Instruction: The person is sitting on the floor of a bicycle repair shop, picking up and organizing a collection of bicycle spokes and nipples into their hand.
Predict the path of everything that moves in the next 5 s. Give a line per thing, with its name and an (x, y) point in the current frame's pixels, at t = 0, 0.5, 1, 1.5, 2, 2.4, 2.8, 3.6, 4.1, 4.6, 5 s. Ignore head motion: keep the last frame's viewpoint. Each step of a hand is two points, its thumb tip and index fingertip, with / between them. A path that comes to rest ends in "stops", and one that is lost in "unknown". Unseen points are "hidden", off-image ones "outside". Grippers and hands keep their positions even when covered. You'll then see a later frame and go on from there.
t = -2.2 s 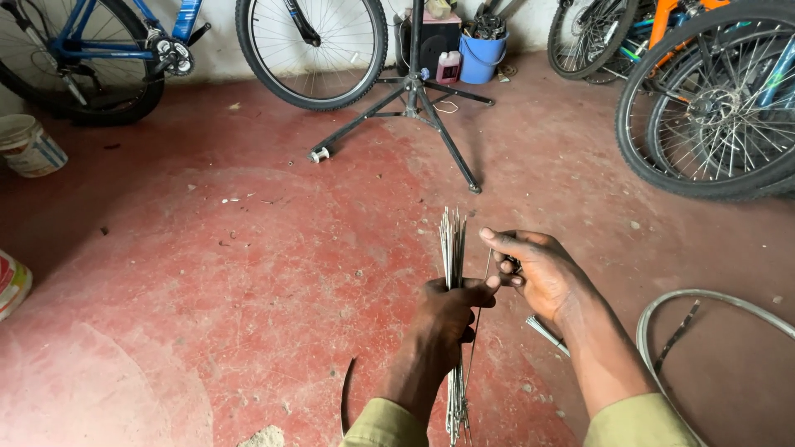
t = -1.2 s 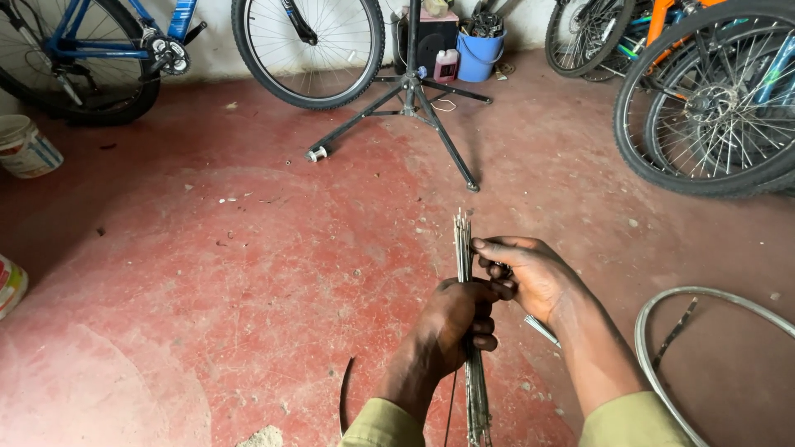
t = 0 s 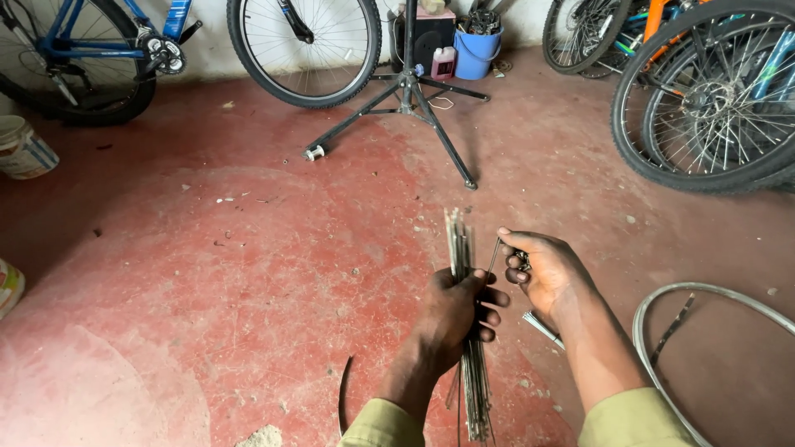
bundle of metal bicycle spokes: (467, 320) (457, 318) (455, 315) (448, 308) (446, 305) (444, 305) (444, 307) (448, 313) stops
handful of spoke nipples: (522, 260) (527, 256) (528, 250) (535, 249) (536, 252) (534, 251) (512, 248) (518, 255) (522, 264) (515, 264) (517, 256)
left hand: (478, 272)/(489, 281) (480, 275)/(480, 287) (488, 276)/(482, 285) (484, 269)/(477, 276) (485, 275)/(480, 279) (485, 275)/(480, 277) (477, 274)/(465, 271) (475, 272)/(486, 284) (494, 280)/(494, 289) (498, 292)/(486, 295) (490, 273)/(489, 278)
right hand: (506, 237)/(504, 237) (517, 234)/(510, 231) (520, 222)/(511, 224) (523, 209)/(519, 216) (518, 209)/(523, 228) (518, 208)/(523, 228) (496, 207)/(501, 226) (506, 218)/(506, 232) (503, 222)/(511, 240) (492, 217)/(500, 243) (505, 215)/(496, 224)

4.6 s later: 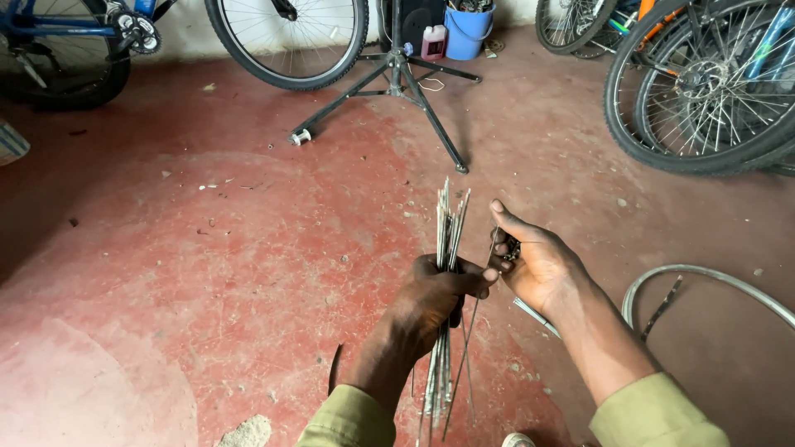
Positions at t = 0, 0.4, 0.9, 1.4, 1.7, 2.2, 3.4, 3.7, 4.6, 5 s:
bundle of metal bicycle spokes: (445, 298) (449, 298) (450, 293) (447, 291) (448, 291) (448, 290) (447, 291) (452, 270) (454, 291) (444, 294)
handful of spoke nipples: (512, 250) (513, 241) (519, 244) (516, 239) (523, 244) (521, 244) (527, 244) (518, 247) (495, 254) (498, 249)
left hand: (494, 278)/(482, 281) (486, 259)/(484, 264) (485, 257)/(480, 262) (482, 253)/(482, 262) (488, 259)/(484, 262) (483, 256)/(479, 263) (493, 262)/(485, 264) (488, 272)/(480, 273) (479, 245)/(474, 252) (458, 236)/(460, 241)
right hand: (489, 201)/(496, 228) (502, 199)/(492, 209) (499, 200)/(503, 213) (507, 203)/(496, 207) (504, 200)/(510, 216) (500, 201)/(504, 213) (503, 210)/(508, 220) (497, 213)/(504, 227) (468, 219)/(471, 228) (478, 219)/(479, 225)

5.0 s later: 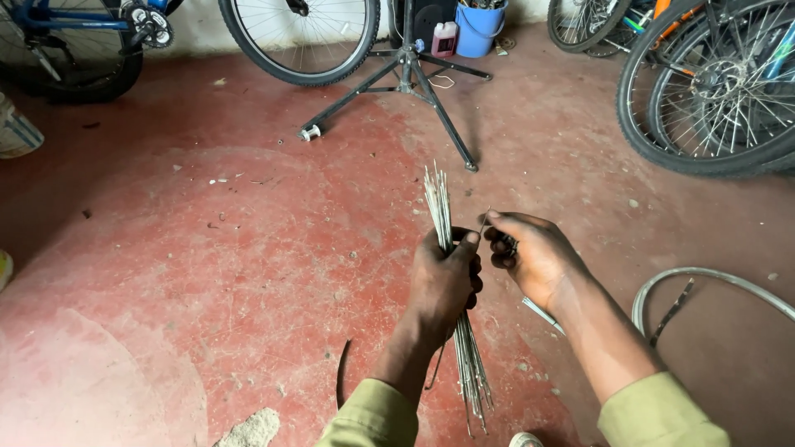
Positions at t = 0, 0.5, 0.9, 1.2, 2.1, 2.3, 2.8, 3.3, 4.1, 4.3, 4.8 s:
bundle of metal bicycle spokes: (455, 292) (463, 287) (464, 290) (463, 290) (464, 289) (464, 289) (464, 290) (466, 296) (472, 304) stops
handful of spoke nipples: (509, 247) (533, 238) (534, 233) (533, 232) (540, 234) (540, 234) (536, 235) (534, 237) stops
left hand: (470, 233)/(471, 239) (488, 238)/(486, 241) (489, 239)/(489, 240) (486, 237)/(487, 239) (491, 240)/(490, 240) (490, 240)/(489, 241) (490, 238)/(490, 240) (494, 244)/(503, 261) (514, 267)/(509, 273) (513, 282)/(503, 283) (507, 265)/(504, 275)
right hand: (490, 217)/(490, 223) (515, 210)/(515, 210) (521, 199)/(521, 204) (521, 203)/(520, 202) (519, 202)/(524, 200) (520, 203)/(524, 202) (517, 205)/(521, 204) (518, 203)/(525, 209) (512, 207)/(516, 217) (509, 210)/(513, 219) (506, 207)/(522, 214)

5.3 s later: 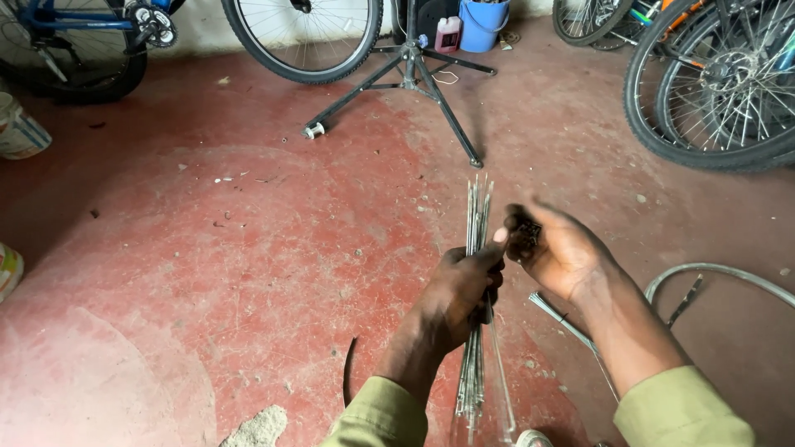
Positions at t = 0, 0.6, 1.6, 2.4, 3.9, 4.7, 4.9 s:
bundle of metal bicycle spokes: (473, 298) (474, 303) (467, 295) (462, 298) (453, 298) (459, 299) (459, 299)
handful of spoke nipples: (528, 235) (509, 242) (526, 239) (536, 237) hidden (554, 233) (552, 232)
left hand: (502, 241)/(503, 269) (511, 256)/(494, 260) (493, 243)/(494, 247) (487, 249)/(487, 252) (492, 266)/(493, 266) (493, 260)/(496, 262) (495, 260)/(496, 260)
right hand: (526, 185)/(516, 209) (487, 203)/(483, 213) (501, 210)/(502, 214) (528, 213)/(527, 214) (527, 201)/(538, 225) (536, 183)/(540, 203) (531, 189)/(539, 203)

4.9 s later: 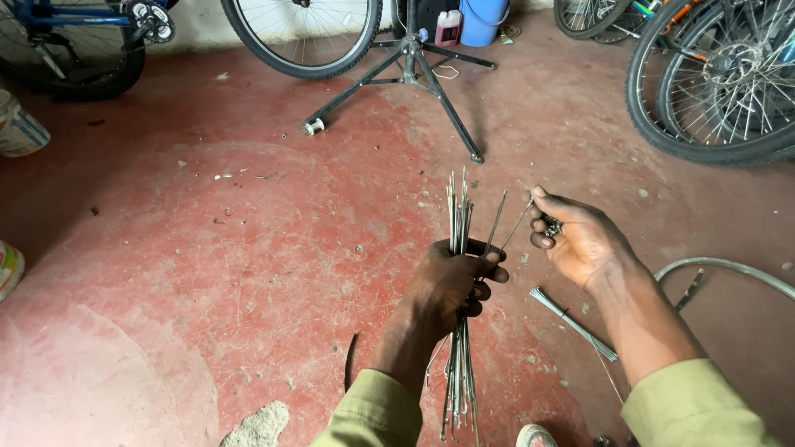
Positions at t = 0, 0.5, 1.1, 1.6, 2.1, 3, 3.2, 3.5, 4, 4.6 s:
bundle of metal bicycle spokes: (460, 296) (459, 295) (459, 295) (458, 295) (458, 295) (450, 297) (462, 297) (470, 298) (474, 300) (483, 299)
left hand: (495, 256)/(496, 256) (497, 257)/(498, 257) (495, 257)/(497, 258) (499, 258)/(498, 259) (500, 260)/(499, 261) (485, 261)/(490, 270) (502, 259)/(504, 271) (519, 268)/(514, 273) (521, 272)/(511, 269) (527, 259)/(526, 265)
right hand: (532, 184)/(539, 198) (531, 182)/(544, 202) (533, 182)/(536, 196) (536, 193)/(542, 202) (540, 188)/(547, 207) (557, 175)/(557, 204) (550, 179)/(556, 208) (542, 179)/(545, 203) (542, 183)/(546, 196) (529, 188)/(539, 205)

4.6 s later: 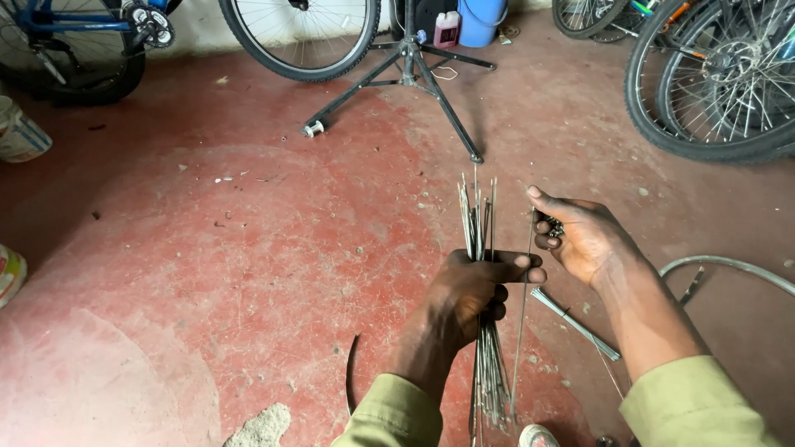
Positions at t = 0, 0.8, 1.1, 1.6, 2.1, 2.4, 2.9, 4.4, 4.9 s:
handful of spoke nipples: (554, 228) (550, 229) (546, 230) stops
left hand: (528, 260)/(527, 266) (525, 255)/(523, 265) (517, 250)/(522, 258) (516, 246)/(518, 255) (515, 246)/(517, 255) (514, 252)/(516, 260) (521, 257)/(509, 261) (521, 268)/(518, 276) (518, 261)/(513, 271)
right hand: (530, 190)/(539, 206) (522, 192)/(535, 211) (516, 189)/(529, 209) (515, 189)/(531, 208) (517, 188)/(528, 207) (513, 194)/(523, 210) (506, 203)/(513, 214) (512, 208)/(517, 216) (511, 207)/(523, 210)

